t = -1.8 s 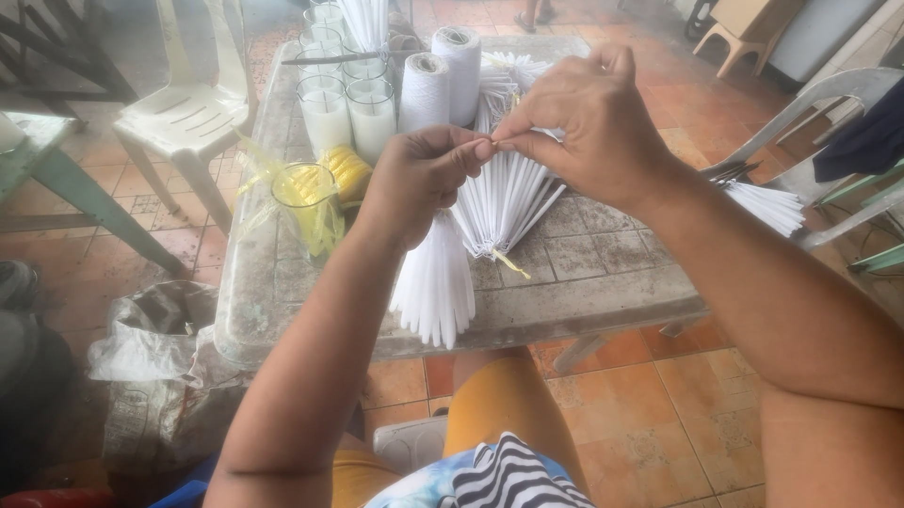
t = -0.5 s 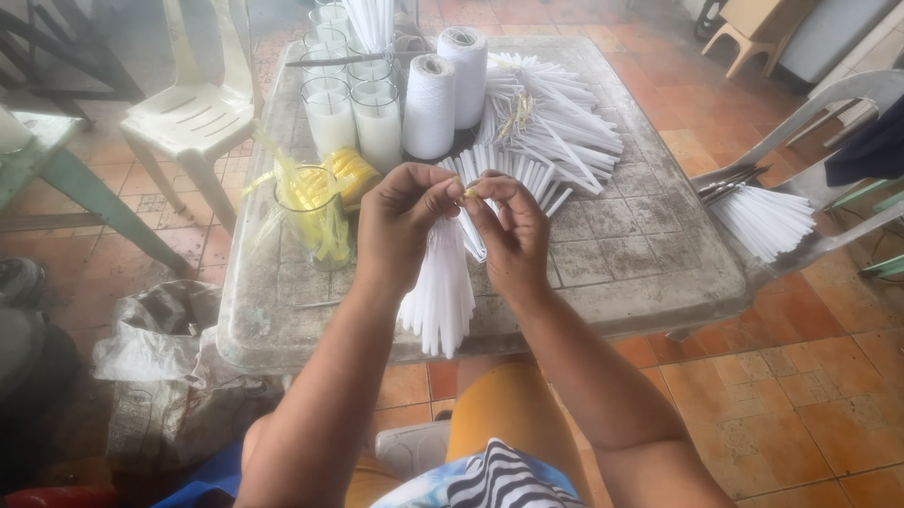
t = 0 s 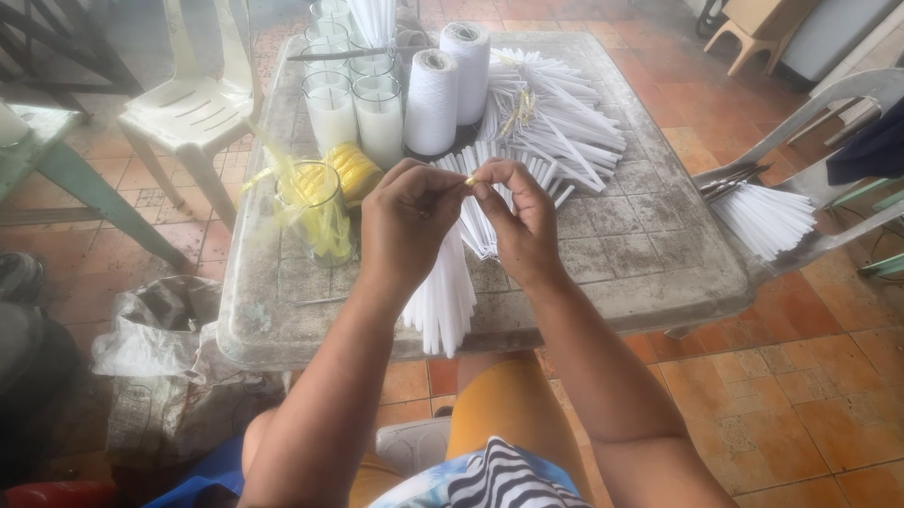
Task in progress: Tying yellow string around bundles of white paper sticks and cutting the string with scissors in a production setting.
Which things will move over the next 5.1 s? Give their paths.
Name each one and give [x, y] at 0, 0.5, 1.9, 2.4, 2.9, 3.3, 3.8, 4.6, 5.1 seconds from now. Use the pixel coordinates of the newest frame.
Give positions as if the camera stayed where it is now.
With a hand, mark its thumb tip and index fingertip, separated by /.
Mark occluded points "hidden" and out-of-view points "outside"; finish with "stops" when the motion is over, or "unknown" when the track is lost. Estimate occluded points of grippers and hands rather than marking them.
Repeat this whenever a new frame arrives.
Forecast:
bundle of white sticks tied with yellow string: [444, 289] [439, 287] [444, 301] [494, 191] [532, 106] [500, 185] [497, 181] [509, 171] [507, 166]
left hand: [465, 186]/[461, 181] [451, 180]/[456, 184] [467, 194]/[462, 202] [406, 233]/[414, 225] [378, 294]/[384, 289] [380, 330]/[384, 320] [433, 246]/[420, 229] [497, 190]/[462, 170] [514, 187]/[484, 166]
right hand: [477, 181]/[470, 183] [459, 171]/[457, 174] [474, 163]/[469, 172] unknown

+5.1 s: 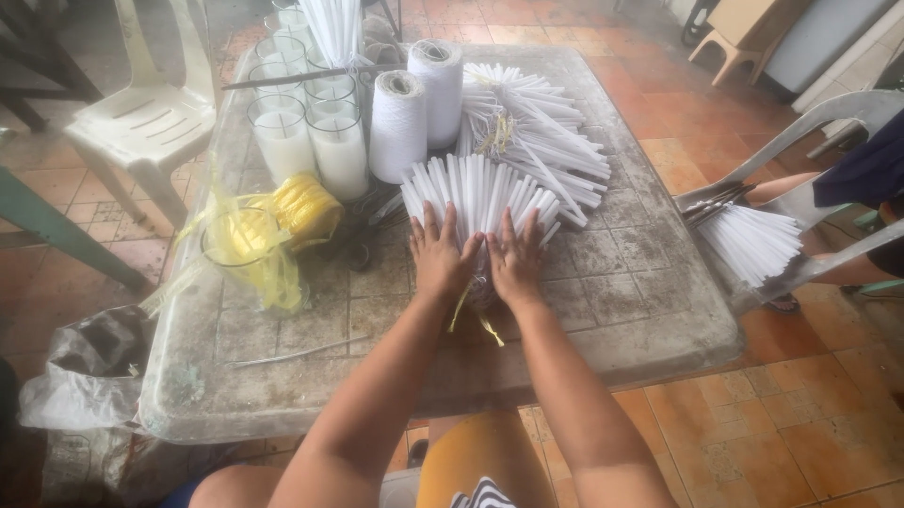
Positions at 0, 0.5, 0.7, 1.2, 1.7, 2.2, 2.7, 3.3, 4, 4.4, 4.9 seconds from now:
bundle of white sticks tied with yellow string: [477, 205] [468, 223] stops
roll of yellow plastic string: [305, 210] [305, 210] [305, 210] [305, 210] [305, 208] outside outside [208, 377] [225, 366] stops
left hand: [483, 232]/[451, 205] [402, 302]/[409, 284] [252, 331]/[261, 326] [203, 242]/[186, 222] [266, 195]/[248, 167] [8, 247]/outside outside/[29, 476] [209, 419]/[163, 415] [156, 461]/[149, 441] [247, 483]/[201, 414] [251, 449]/[164, 385]
right hand: [488, 233]/[508, 206] [520, 227]/[540, 204] [523, 228]/[539, 207] [516, 228]/[535, 210] [515, 230]/[529, 211] [538, 238]/[558, 219] outside/[225, 466] [401, 405]/[393, 393] [497, 378]/[477, 337] [449, 360]/[446, 342] [285, 425]/[253, 374]

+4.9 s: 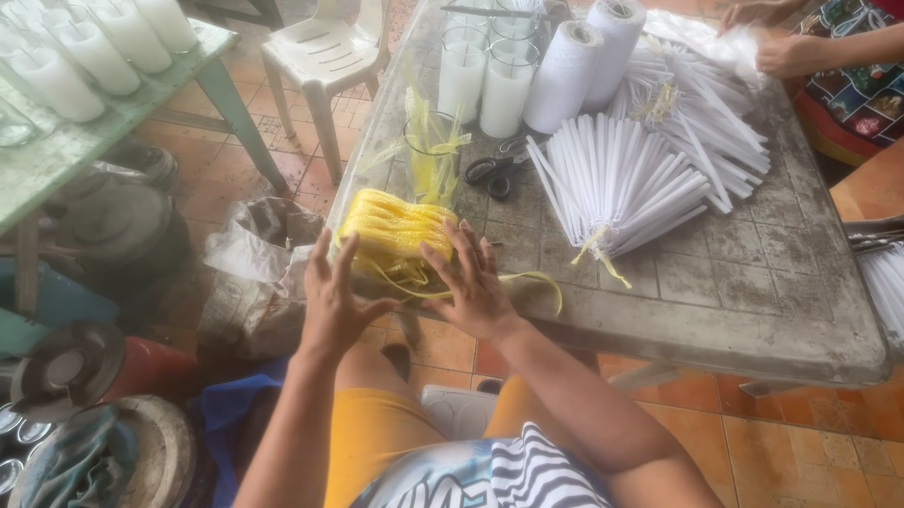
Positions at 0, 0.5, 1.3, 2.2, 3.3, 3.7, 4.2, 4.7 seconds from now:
left hand: [397, 307]/[355, 233] [372, 301]/[369, 284] [371, 289]/[350, 268] [440, 319]/[468, 313] [388, 165]/[398, 174] [492, 275]/[494, 255] [489, 261]/[489, 240] [479, 277]/[481, 268]
right hand: [424, 298]/[420, 244] [427, 252]/[423, 221] [414, 257]/[403, 218] [459, 276]/[442, 262] [516, 225]/[513, 203] [498, 236]/[497, 237] [494, 248]/[488, 247] [520, 304]/[436, 323]

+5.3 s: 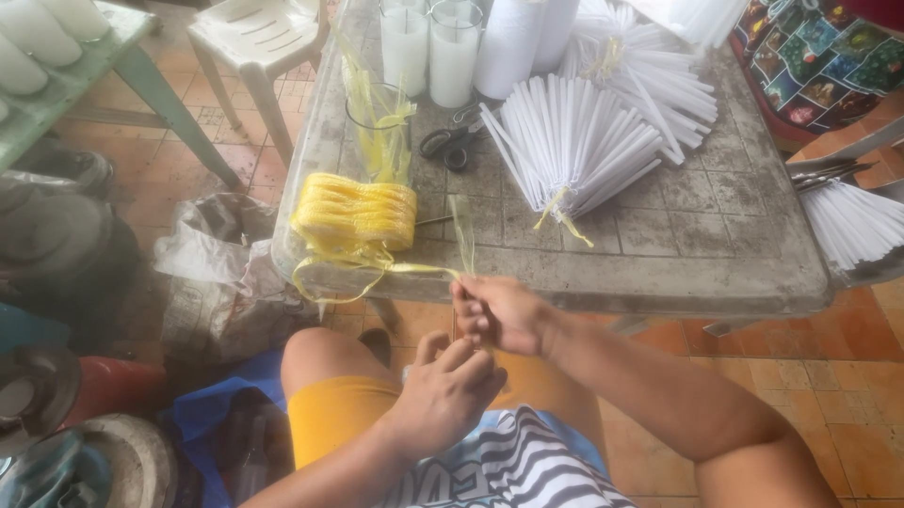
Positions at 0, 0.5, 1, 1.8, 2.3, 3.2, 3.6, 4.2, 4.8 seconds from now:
black-handled scissors: [455, 140] [455, 140] [455, 140] [417, 215] [375, 297] [417, 262] [415, 265] [489, 237] [485, 240]
cut lengths of yellow string: hidden hidden hidden hidden hidden hidden hidden [562, 242] [520, 252]
left hand: [497, 372]/[488, 388] [483, 367]/[474, 385] [457, 161]/[455, 166] [451, 122]/[449, 127] [368, 347]/[361, 327] [376, 314]/[379, 296] [369, 311]/[378, 302] [467, 285]/[462, 263] [379, 278]/[397, 271]
right hand: [460, 277]/[457, 295] [429, 219]/[423, 236] [433, 229]/[419, 240] [430, 216]/[427, 236] [429, 236]/[424, 256] [422, 241]/[411, 257] [422, 240]/[408, 259] [597, 187]/[580, 166] [535, 195]/[517, 176]

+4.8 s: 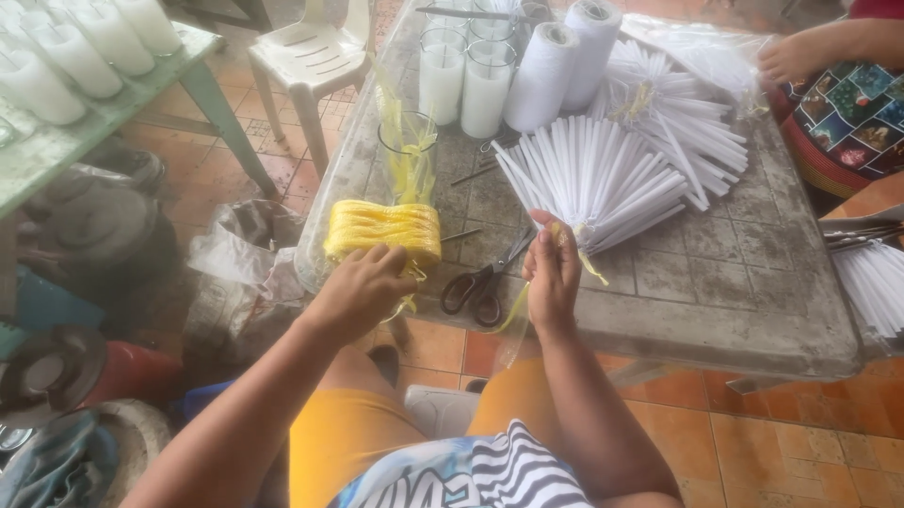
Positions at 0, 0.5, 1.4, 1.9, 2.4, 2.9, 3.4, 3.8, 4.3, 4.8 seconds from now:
roll of yellow plastic string: [383, 231] [403, 232] [366, 222] stops
cut lengths of yellow string: [528, 286] [510, 295] [489, 266] [475, 247] [485, 251] [479, 258] [478, 243] [481, 237] [464, 254] [453, 258]
left hand: [390, 297]/[407, 293] [136, 138]/[123, 161] [286, 420]/[288, 434] [459, 267]/[452, 266] [478, 260]/[467, 264] [446, 270]/[459, 256] [433, 258]/[435, 240] [430, 255]/[429, 240] [439, 262]/[444, 248] [427, 269]/[431, 265]
right hand: [547, 232]/[532, 213] [531, 234]/[512, 219] [377, 259]/[371, 227] [488, 240]/[446, 222] [489, 246]/[458, 259] [546, 216]/[524, 220] [576, 205]/[553, 209] [582, 194]/[563, 199] [444, 265]/[443, 207] [453, 251]/[465, 259]

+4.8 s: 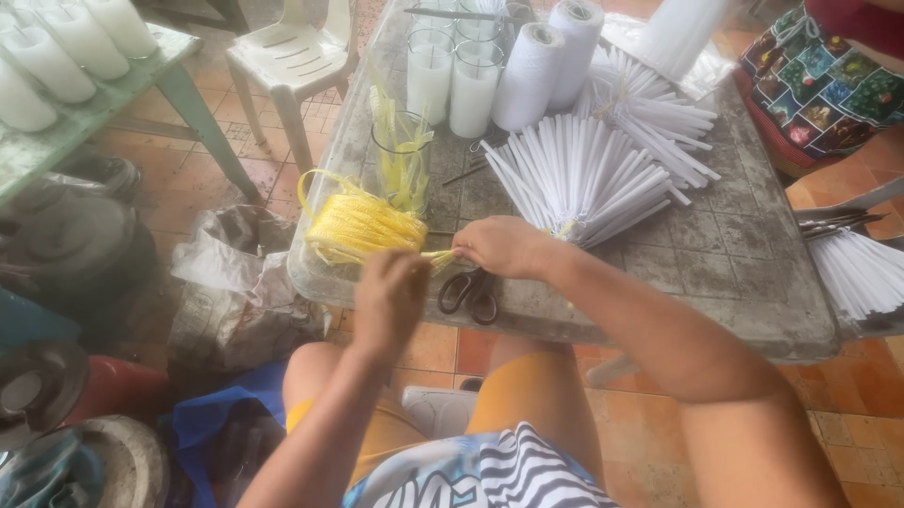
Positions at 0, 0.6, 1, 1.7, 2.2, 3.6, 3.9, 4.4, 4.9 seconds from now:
black-handled scissors: [473, 288] [478, 288] [398, 396] [431, 314] [433, 308] [480, 249] [494, 238] stops
cut lengths of yellow string: [449, 255] [446, 261] [452, 260] [457, 268] [457, 271] [523, 297] [469, 264] [462, 289] [486, 278]
left hand: [425, 268]/[429, 263] [453, 327]/[463, 301] [400, 426]/[420, 387] [448, 362]/[446, 325] [449, 351]/[449, 314] [463, 242]/[464, 242] [470, 247]/[468, 250] [458, 252]/[460, 260] [480, 277]/[476, 285]
right hand: [450, 248]/[461, 256] [451, 250]/[473, 261] [462, 251]/[488, 266] [471, 260]/[489, 280] [468, 263]/[488, 286] [533, 240]/[499, 247] [468, 259]/[447, 279] [481, 259]/[449, 266] [491, 260]/[487, 256]

